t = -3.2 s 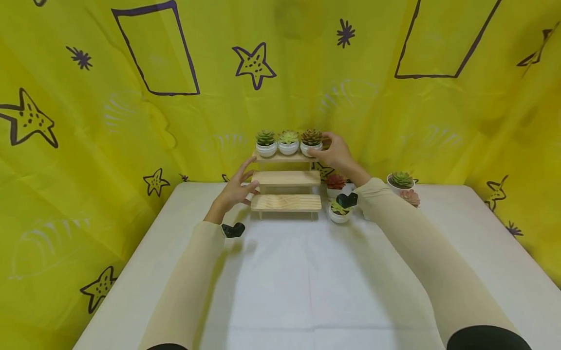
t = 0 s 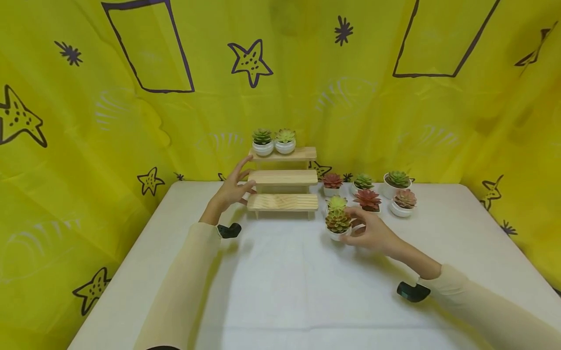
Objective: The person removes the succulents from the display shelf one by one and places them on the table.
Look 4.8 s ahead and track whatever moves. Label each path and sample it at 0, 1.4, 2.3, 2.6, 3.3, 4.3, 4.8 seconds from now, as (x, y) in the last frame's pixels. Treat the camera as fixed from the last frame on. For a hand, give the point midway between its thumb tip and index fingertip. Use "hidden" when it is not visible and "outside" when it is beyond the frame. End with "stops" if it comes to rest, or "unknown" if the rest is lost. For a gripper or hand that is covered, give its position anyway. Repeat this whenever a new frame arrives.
right hand: (346, 225) (347, 233) (347, 233) (346, 233) (356, 226) (333, 169) (317, 152)

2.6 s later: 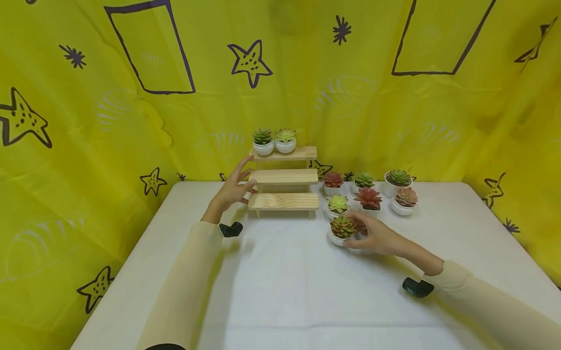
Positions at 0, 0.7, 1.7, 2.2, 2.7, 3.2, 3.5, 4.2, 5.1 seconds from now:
right hand: (347, 231) (356, 224) (333, 167) (317, 151) (307, 144) (298, 142) (295, 142) (290, 142) (290, 143)

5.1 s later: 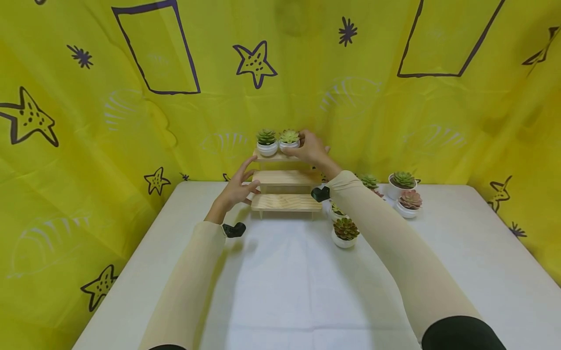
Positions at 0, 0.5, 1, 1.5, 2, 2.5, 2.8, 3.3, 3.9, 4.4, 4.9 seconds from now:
pale green succulent in white pot: (289, 142) (292, 140) (294, 141) (307, 148) (324, 159) (343, 173) (358, 181) (376, 191) (387, 210) (383, 222) (378, 232)
right hand: (294, 144) (297, 141) (299, 143) (313, 150) (329, 161) (350, 173) (366, 181) (384, 191) (395, 209) (392, 223) (385, 233)

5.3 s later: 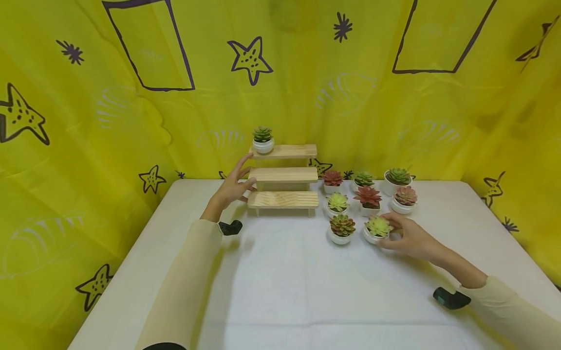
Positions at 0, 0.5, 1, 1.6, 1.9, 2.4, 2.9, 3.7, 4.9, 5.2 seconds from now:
right hand: (381, 231) (381, 231) (382, 231) (386, 227) (388, 226) (392, 216) (382, 195) (350, 168) (295, 144) (286, 139)

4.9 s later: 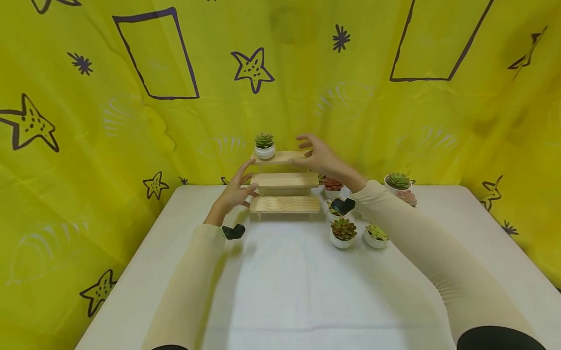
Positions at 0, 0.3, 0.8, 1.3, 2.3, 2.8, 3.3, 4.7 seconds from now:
dark green succulent in white pot: (265, 147) (265, 147) (265, 147) (264, 147) (265, 147) (267, 144) (274, 143) (313, 164)
right hand: (296, 149) (287, 145) (276, 143) (271, 146) (270, 147) (273, 145) (278, 144) (320, 166)

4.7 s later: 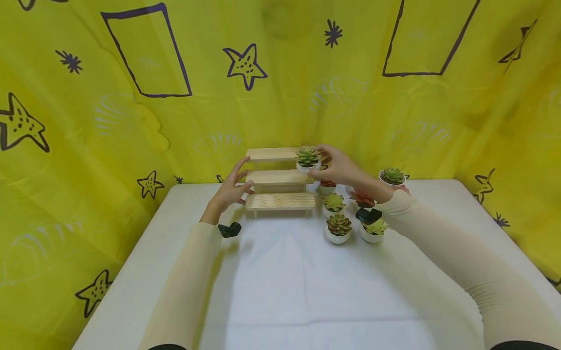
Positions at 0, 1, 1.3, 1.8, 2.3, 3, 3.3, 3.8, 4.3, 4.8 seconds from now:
dark green succulent in white pot: (308, 160) (356, 177) (371, 185) (397, 196) (403, 210) (402, 219) stops
right hand: (314, 162) (365, 177) (379, 185) (402, 197) (409, 211) (408, 221) (409, 221) (410, 220) (417, 206) (419, 205)

